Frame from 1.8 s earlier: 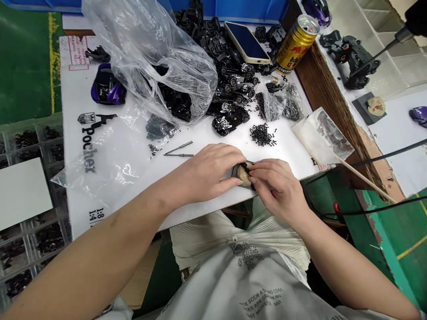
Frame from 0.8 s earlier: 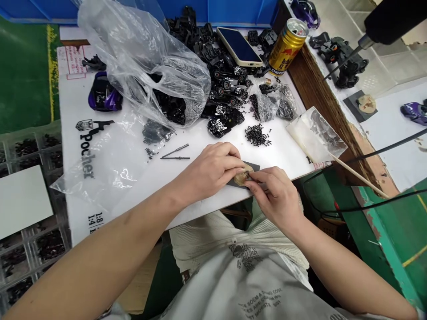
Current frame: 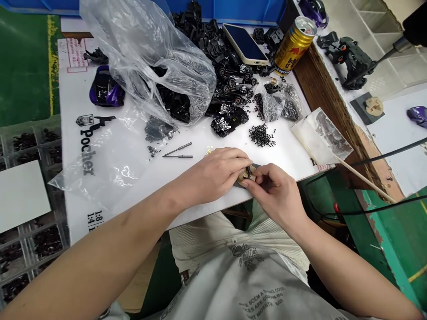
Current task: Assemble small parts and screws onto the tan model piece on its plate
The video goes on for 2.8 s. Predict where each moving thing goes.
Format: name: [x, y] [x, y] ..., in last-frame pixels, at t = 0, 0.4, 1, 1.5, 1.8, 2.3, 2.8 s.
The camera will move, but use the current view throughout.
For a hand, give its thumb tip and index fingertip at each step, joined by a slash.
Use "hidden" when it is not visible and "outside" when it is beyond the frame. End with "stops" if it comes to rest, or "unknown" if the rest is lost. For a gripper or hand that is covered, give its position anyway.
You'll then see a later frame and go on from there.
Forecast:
small black T-shaped part: [250, 172] [249, 170] [248, 173] [248, 169] [249, 170] [260, 163] [270, 157]
left hand: [240, 167]/[254, 167] [240, 167]/[252, 165] [242, 164]/[247, 165] [239, 165]/[245, 170] [231, 161]/[244, 156] [231, 161]/[243, 157] [218, 140]/[225, 136]
right hand: [245, 180]/[255, 181] [243, 179]/[247, 172] [245, 179]/[248, 177] [246, 180]/[248, 179] [246, 176]/[248, 176] [265, 165]/[265, 166] [277, 159]/[273, 156]

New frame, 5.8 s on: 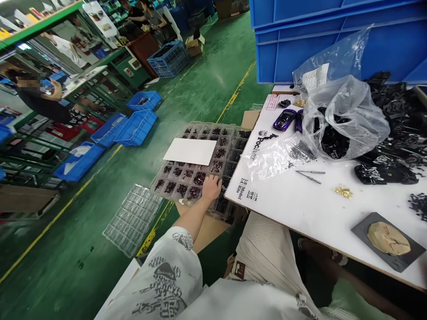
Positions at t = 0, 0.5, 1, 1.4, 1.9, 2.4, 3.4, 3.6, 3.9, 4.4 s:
handful of small dark red parts: hidden hidden hidden [213, 152] [260, 157] [322, 164] stops
left hand: [222, 182]/[218, 179] [223, 182]/[219, 179] [223, 172]/[218, 176] [223, 140]/[220, 148] [366, 173]/[344, 172] [375, 151]/[377, 146] [374, 265]/[417, 219] [359, 249]/[403, 220] [361, 252]/[396, 227] [366, 247]/[392, 230]

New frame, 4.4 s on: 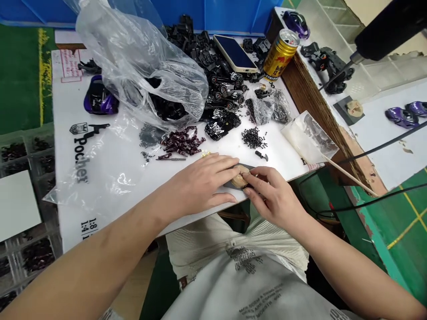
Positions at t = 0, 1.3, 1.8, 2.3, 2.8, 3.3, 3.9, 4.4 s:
thin wooden-handled brush: [345, 172] [345, 172] [351, 164] [406, 162] [350, 208] [296, 201] [322, 198] [345, 195]
left hand: [234, 200]/[241, 173] [220, 170]/[218, 140] [211, 155]/[209, 154] [209, 153]/[207, 156] [206, 151]/[206, 155] [205, 152]/[202, 157] [206, 153]/[204, 162] [206, 154]/[205, 161]
right hand: [249, 190]/[242, 176] [328, 186]/[339, 192] [353, 177]/[355, 168] [426, 177]/[416, 169] [379, 228]/[382, 214] [321, 214]/[321, 205] unknown

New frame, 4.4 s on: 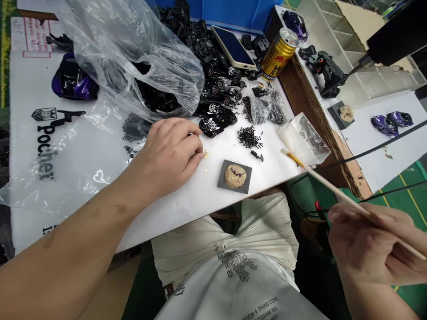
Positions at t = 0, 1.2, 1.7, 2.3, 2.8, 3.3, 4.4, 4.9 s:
thin wooden-handled brush: [347, 199] hidden hidden [331, 171] stops
left hand: [200, 151]/[198, 159] [200, 164]/[175, 196] [201, 150]/[209, 154] [194, 144]/[201, 148] [190, 144]/[201, 149] [210, 155]/[208, 153] [210, 161]/[208, 161] [209, 161]/[209, 162]

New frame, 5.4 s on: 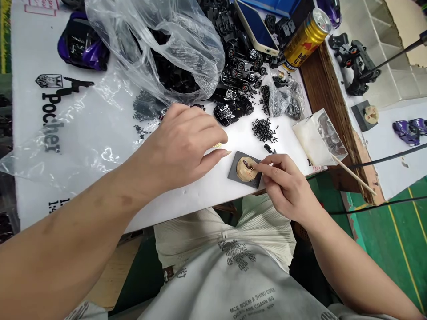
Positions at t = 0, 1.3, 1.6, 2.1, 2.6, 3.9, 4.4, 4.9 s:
small black T-shaped part: [270, 149] hidden [275, 155] [258, 168] [262, 168] [253, 166] stops
left hand: [227, 150]/[223, 150] [226, 145]/[224, 146] [232, 151]/[228, 151] [252, 170]/[253, 169] [247, 181]/[253, 169] [233, 198]/[252, 175] [235, 198]/[252, 176] [238, 206]/[253, 176]
right hand: [269, 177]/[251, 167] [268, 148]/[271, 150] [288, 153]/[291, 158] [263, 174]/[268, 172] [270, 173]/[266, 174] [266, 164]/[257, 170] [268, 163]/[256, 167] [266, 165]/[254, 166]

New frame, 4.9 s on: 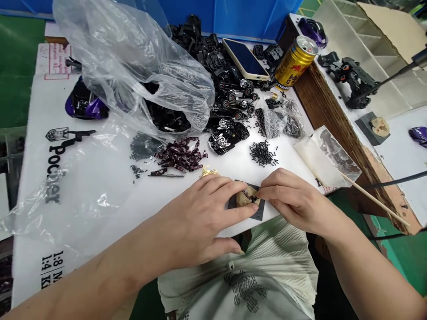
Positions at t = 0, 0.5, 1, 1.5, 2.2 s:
left hand: [241, 246]/[255, 210] [236, 248]/[253, 213] [237, 250]/[252, 212] [233, 251]/[251, 212] [239, 247]/[254, 209]
right hand: [269, 195]/[255, 199] [269, 197]/[254, 200] [269, 201]/[249, 200] [268, 205]/[254, 202] [272, 168]/[269, 159]

